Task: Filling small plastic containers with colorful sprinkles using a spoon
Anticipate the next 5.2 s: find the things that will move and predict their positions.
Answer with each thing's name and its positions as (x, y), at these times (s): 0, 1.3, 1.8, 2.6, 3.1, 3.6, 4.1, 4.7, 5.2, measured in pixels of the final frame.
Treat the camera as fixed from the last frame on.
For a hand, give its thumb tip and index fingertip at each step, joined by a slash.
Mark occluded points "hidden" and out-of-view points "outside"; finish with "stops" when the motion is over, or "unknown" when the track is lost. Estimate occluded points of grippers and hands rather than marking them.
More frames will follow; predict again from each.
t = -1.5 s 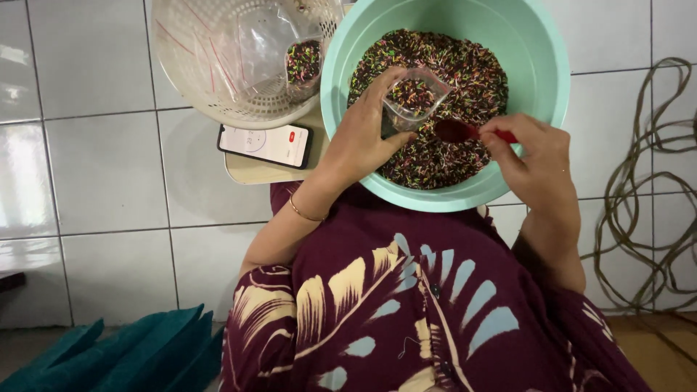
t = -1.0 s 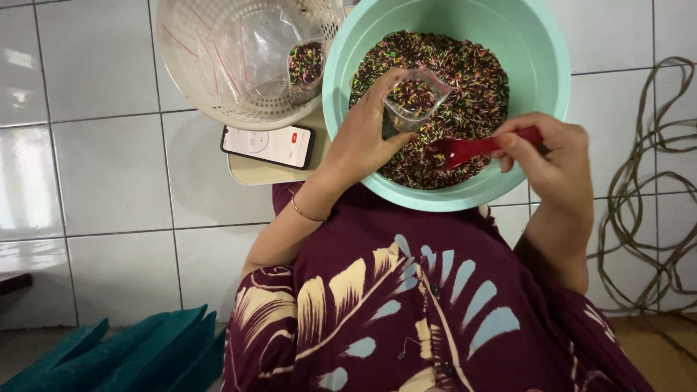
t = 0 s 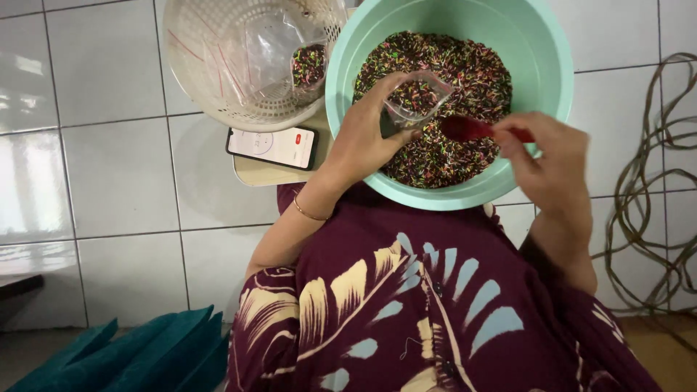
red plastic spoon: (487, 131) (509, 116) (480, 147) (457, 107) (519, 129) (481, 150) (505, 99) (450, 159) (546, 115)
right hand: (496, 131)/(495, 127) (530, 121)/(527, 118) (492, 143)/(486, 143) (472, 121)/(473, 115) (550, 121)/(539, 122) (496, 137)/(490, 138) (549, 101)/(540, 101) (460, 151)/(456, 155) (597, 101)/(590, 105)

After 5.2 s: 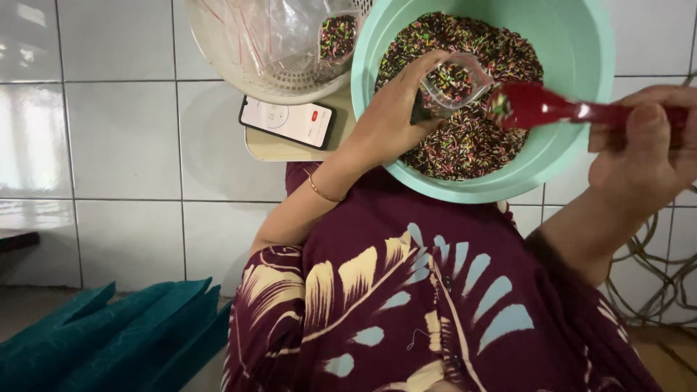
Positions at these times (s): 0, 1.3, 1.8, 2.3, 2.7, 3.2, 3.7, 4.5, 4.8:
red plastic spoon: (583, 112) (477, 139) stops
small clear zip bag: (452, 86) (442, 84) (236, 50) (235, 16) (264, 2) (287, 33) (285, 34) (294, 43) (297, 44)
small clear zip bag: hidden hidden hidden hidden hidden hidden hidden (477, 57) (494, 61)
left hand: (447, 123)/(446, 53) (431, 115)/(420, 31) (269, 66)/(205, 10) (268, 37)/outside (294, 29)/outside (306, 63)/outside (295, 57)/outside (311, 76)/(284, 3) (301, 63)/outside
right hand: (644, 100)/(634, 105) outside outside outside outside outside outside (514, 14)/(500, 9) (525, 19)/(522, 15)

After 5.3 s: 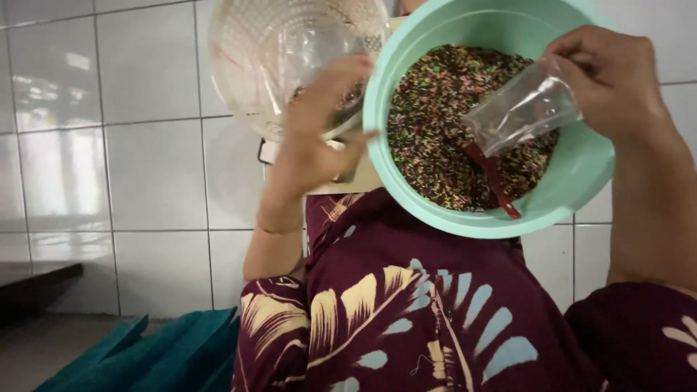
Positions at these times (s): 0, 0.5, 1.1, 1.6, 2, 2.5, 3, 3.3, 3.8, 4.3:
red plastic spoon: (492, 177) (492, 177) (492, 177) (492, 177) (487, 176) (508, 130) (585, 95) (482, 135) (548, 110) (526, 128)
small clear zip bag: (523, 107) (505, 136) (488, 118) (468, 111) (446, 103) (451, 108) stops
left hand: (383, 127)/(370, 69) (495, 176)/(536, 94) (492, 134)/(505, 65) (490, 136)/(489, 59) (466, 122)/(454, 47) (463, 139)/(460, 52) (463, 141)/(459, 52) (470, 141)/(474, 59) (464, 129)/(456, 53) (469, 137)/(466, 60)
right hand: (543, 61)/(543, 60) (519, 98)/(514, 106) (485, 139)/(485, 148) (497, 133)/(485, 116) (503, 193)/(473, 181) (507, 136)/(488, 125) (574, 104)/(561, 87) (470, 146)/(456, 132) (548, 111)/(534, 100) (531, 133)/(515, 126)

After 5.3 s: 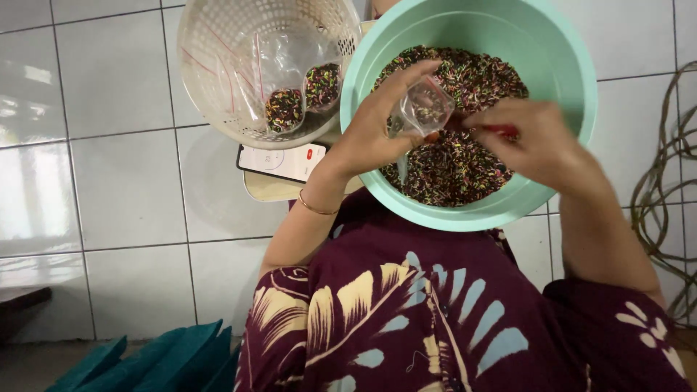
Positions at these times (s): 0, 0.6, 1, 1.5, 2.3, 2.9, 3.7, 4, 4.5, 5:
red plastic spoon: (482, 127) (548, 101) (475, 107) (472, 151) (460, 115) (474, 148) (503, 101) (479, 115) (512, 112) (521, 84)
left hand: (434, 137)/(436, 64) (436, 141)/(442, 75) (439, 144)/(435, 66) (439, 155)/(437, 71) (441, 155)/(433, 62) (433, 129)/(428, 64) (435, 125)/(427, 58) (441, 130)/(433, 61) (431, 134)/(433, 64) (433, 127)/(428, 58)
right hand: (482, 134)/(466, 122) (551, 98)/(538, 88) (479, 126)/(470, 116) (472, 158)/(459, 145) (463, 130)/(456, 117) (470, 153)/(461, 143) (499, 111)/(498, 105) (480, 123)/(467, 109) (524, 110)/(508, 106) (524, 92)/(517, 81)

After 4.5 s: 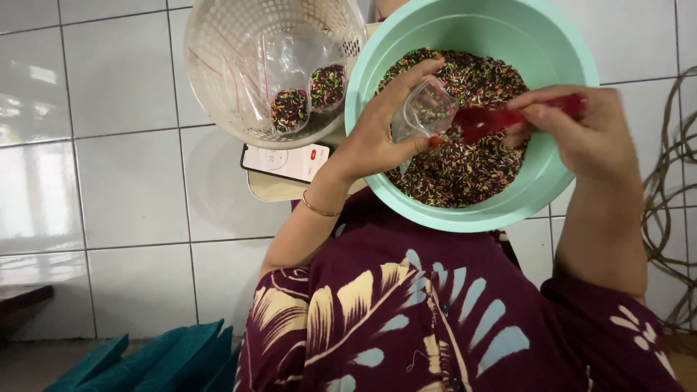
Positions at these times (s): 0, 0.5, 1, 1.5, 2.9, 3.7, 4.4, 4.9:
red plastic spoon: (516, 115) (526, 88) (481, 106) (548, 71) (537, 58) (463, 86) (527, 52) (500, 69)
left hand: (436, 136)/(439, 67) (437, 129)/(434, 61) (438, 132)/(432, 61) (438, 136)/(434, 60) (441, 135)/(424, 51) (436, 128)/(424, 50) (439, 129)/(425, 51) (439, 125)/(418, 47)
right hand: (528, 113)/(512, 109) (529, 95)/(522, 84) (473, 112)/(460, 103) (561, 61)/(545, 62) (548, 47)/(532, 44) (459, 92)/(450, 85) (539, 41)/(521, 45) (504, 62)/(494, 63)

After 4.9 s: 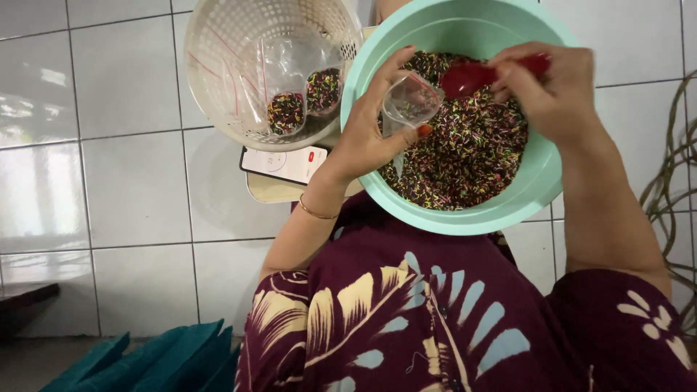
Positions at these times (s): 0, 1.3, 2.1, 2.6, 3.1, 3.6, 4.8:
red plastic spoon: (495, 72) (509, 54) (492, 91) (496, 82) (447, 130) (471, 133) (539, 68)
small clear zip bag: (411, 106) (412, 108) (413, 110) (413, 110) (415, 112) (428, 112) (410, 113)
left hand: (432, 129)/(411, 51) (434, 132)/(415, 54) (436, 134)/(419, 58) (432, 134)/(419, 57) (435, 139)/(417, 54) (439, 157)/(434, 61) (435, 142)/(426, 65)
right hand: (499, 66)/(489, 66) (515, 56)/(503, 50) (501, 73)/(489, 82) (518, 82)/(504, 72) (441, 130)/(427, 120) (447, 133)/(443, 125) (564, 43)/(552, 50)

